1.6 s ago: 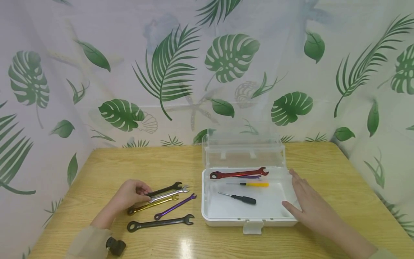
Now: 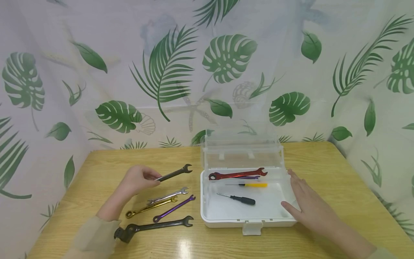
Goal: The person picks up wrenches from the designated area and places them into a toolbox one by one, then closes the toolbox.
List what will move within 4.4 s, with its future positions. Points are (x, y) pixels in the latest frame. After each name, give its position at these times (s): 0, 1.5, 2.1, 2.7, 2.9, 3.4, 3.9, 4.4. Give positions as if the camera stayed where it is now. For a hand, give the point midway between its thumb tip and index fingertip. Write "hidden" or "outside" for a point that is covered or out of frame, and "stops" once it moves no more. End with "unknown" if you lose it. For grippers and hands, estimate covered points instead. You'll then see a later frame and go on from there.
black combination wrench: (166, 177) (216, 165) (235, 163) (241, 167) stops
left hand: (171, 177) (216, 164) (232, 161) (240, 163) (240, 163) (239, 163) (240, 161) (236, 159)

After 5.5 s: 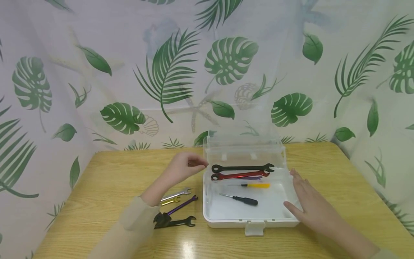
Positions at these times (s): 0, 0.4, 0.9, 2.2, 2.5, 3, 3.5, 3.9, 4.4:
left hand: (212, 163) (200, 163) (188, 170) (179, 186) (179, 189) stops

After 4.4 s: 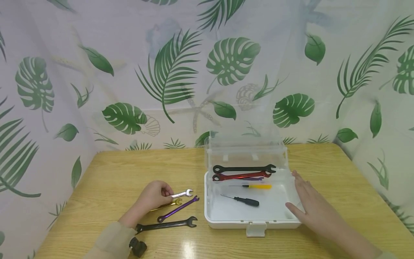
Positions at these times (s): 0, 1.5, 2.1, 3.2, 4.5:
silver wrench: (173, 196) (172, 191) (174, 178) (202, 170) (238, 168)
left hand: (181, 192) (182, 185) (183, 174) (208, 167) (240, 164)

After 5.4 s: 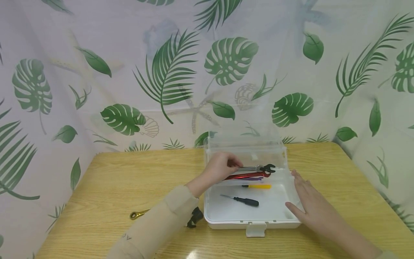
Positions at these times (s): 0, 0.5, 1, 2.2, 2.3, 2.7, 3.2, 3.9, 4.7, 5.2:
left hand: (244, 164) (243, 163) (242, 162) (216, 164) (213, 165) (208, 172) (199, 180) (186, 186) (174, 192) (174, 198)

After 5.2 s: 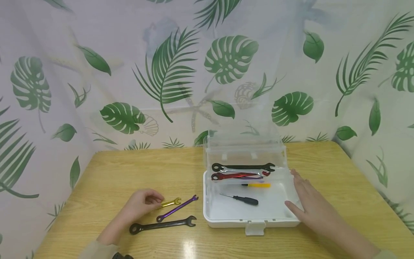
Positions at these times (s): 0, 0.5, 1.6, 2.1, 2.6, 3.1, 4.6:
gold wrench: (158, 206) (158, 206) (159, 206) (158, 206) (157, 204) (159, 199) (191, 176)
left hand: (173, 197) (173, 200) (172, 200) (173, 200) (174, 197) (175, 191) (204, 171)

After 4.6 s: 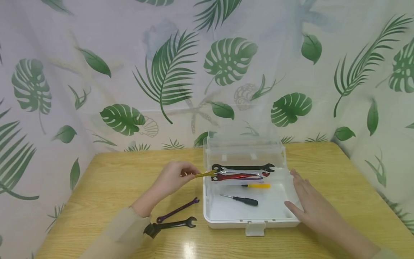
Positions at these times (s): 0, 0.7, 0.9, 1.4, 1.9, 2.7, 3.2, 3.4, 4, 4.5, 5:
gold wrench: (191, 177) (213, 169) (219, 167) (235, 166) (240, 169) (240, 170) (239, 174) stops
left hand: (204, 171) (224, 165) (230, 163) (243, 162) (248, 164) (246, 165) (245, 162) (244, 161) (237, 161) (227, 162) (213, 170)

